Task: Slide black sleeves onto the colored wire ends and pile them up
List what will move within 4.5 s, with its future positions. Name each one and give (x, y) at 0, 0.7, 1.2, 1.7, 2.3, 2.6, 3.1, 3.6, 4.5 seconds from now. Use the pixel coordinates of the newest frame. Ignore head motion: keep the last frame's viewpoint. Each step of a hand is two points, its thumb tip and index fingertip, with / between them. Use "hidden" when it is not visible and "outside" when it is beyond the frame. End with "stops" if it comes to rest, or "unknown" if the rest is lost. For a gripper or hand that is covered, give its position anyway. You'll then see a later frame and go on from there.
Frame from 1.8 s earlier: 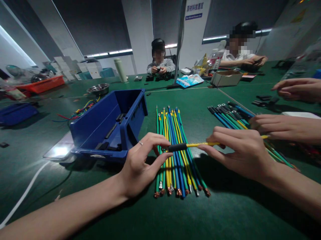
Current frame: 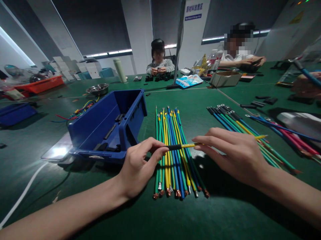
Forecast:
yellow-green wire with ring terminal: (216, 142) (216, 144) (217, 146) (216, 144) (213, 143) (214, 144) (212, 145) (212, 144) (219, 160)
black sleeve: (175, 147) (175, 148) (176, 149) (176, 148) (177, 144) (175, 145) (174, 146) (174, 146) (190, 115)
left hand: (166, 148)/(166, 151) (167, 153)/(174, 146) (168, 155)/(174, 148) (169, 153)/(171, 142) (165, 148)/(168, 152) (164, 147)/(165, 154) (166, 147)/(169, 156) (167, 146)/(170, 156) (170, 158)/(175, 144)
right hand: (199, 145)/(196, 143) (200, 147)/(196, 147) (201, 149)/(198, 149) (201, 147)/(199, 147) (200, 145)/(200, 146) (200, 146)/(199, 147) (199, 146)/(199, 146) (199, 145)/(199, 146) (200, 140)/(192, 132)

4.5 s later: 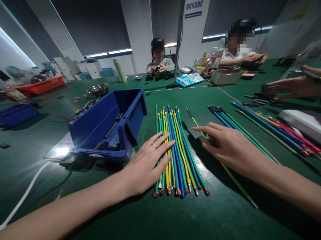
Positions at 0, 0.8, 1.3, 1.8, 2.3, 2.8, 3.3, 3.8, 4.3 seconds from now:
yellow-green wire with ring terminal: (219, 159) (218, 152) (223, 152) (235, 144) (237, 140) (237, 140) (237, 140) hidden hidden
black sleeve: (190, 113) (193, 117) (204, 115) (209, 111) (210, 111) (210, 111) (210, 111) hidden hidden
right hand: (201, 139)/(192, 131) (208, 136)/(205, 137) (211, 133)/(211, 134) (219, 128)/(221, 129) (194, 153)/(188, 138) (188, 199)/(174, 149) (187, 195)/(174, 150) (188, 199)/(178, 147) (171, 200)/(165, 157)

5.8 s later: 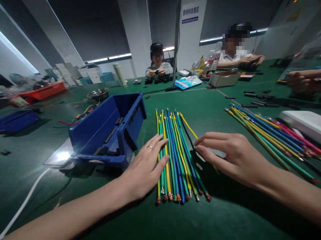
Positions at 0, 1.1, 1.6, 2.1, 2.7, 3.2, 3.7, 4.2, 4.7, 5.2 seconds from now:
yellow-green wire with ring terminal: (198, 140) (196, 152) (205, 153) (210, 137) (206, 136) (204, 135) (203, 135) (206, 135) (203, 134) (225, 138)
large blue plastic parts bin: (109, 130) (109, 130) (109, 130) (111, 129) (113, 127) (98, 122) (106, 127) (114, 128) stops
left hand: (168, 155)/(168, 141) (174, 164)/(172, 142) (92, 118)/(97, 100) unknown
right hand: (198, 150)/(198, 157) (194, 145)/(190, 142) (200, 143)/(199, 143) (210, 139)/(200, 133) (205, 137)/(200, 134) (204, 139)/(201, 136) (203, 135)/(200, 134) (204, 135)/(200, 134) (203, 136)/(200, 134) (205, 134)/(206, 131)

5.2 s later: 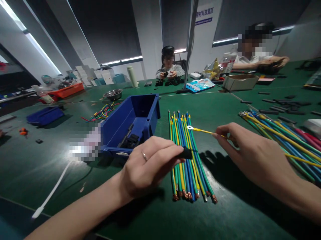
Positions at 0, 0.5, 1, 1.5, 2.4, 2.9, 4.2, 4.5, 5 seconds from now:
yellow-green wire with ring terminal: (241, 143) (251, 146) (246, 152) (243, 155) (246, 159) (242, 155) (236, 154) (231, 154) (243, 175)
black sleeve: (185, 154) (177, 151) (177, 153) (184, 158) (187, 162) (193, 154) (191, 157) (187, 155) (187, 158)
left hand: (177, 159)/(184, 152) (179, 154)/(184, 151) (176, 157)/(183, 154) (183, 163)/(191, 160) (188, 170)/(195, 161) (180, 160)/(184, 152) (182, 158)/(180, 170) (182, 153)/(176, 166) (180, 151)/(175, 166)
right hand: (219, 137)/(220, 135) (221, 147)/(224, 152) (214, 150)/(219, 157) (210, 155)/(212, 161) (207, 162)/(210, 165) (212, 152)/(222, 163) (206, 156)/(206, 160) (206, 152)/(212, 157) (267, 133)/(303, 142)

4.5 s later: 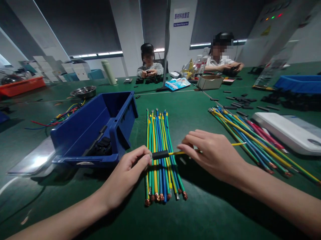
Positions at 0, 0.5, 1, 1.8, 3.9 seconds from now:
yellow-green wire with ring terminal: (200, 149) (209, 168) (212, 178) (223, 195) (177, 179)
black sleeve: (160, 155) (160, 158) (160, 161) (160, 165) hidden
bunch of multicolored and red wires: (247, 135) (247, 135) (253, 137) (182, 143) (177, 147)
left hand: (154, 153)/(150, 168) (153, 152)/(149, 167) (153, 153)/(147, 169) (153, 154)/(148, 169) (152, 163)/(148, 174)
right hand: (178, 149)/(185, 153) (230, 126)/(253, 132) (227, 127)/(236, 122) (186, 121)/(189, 113) (92, 122)/(100, 119)

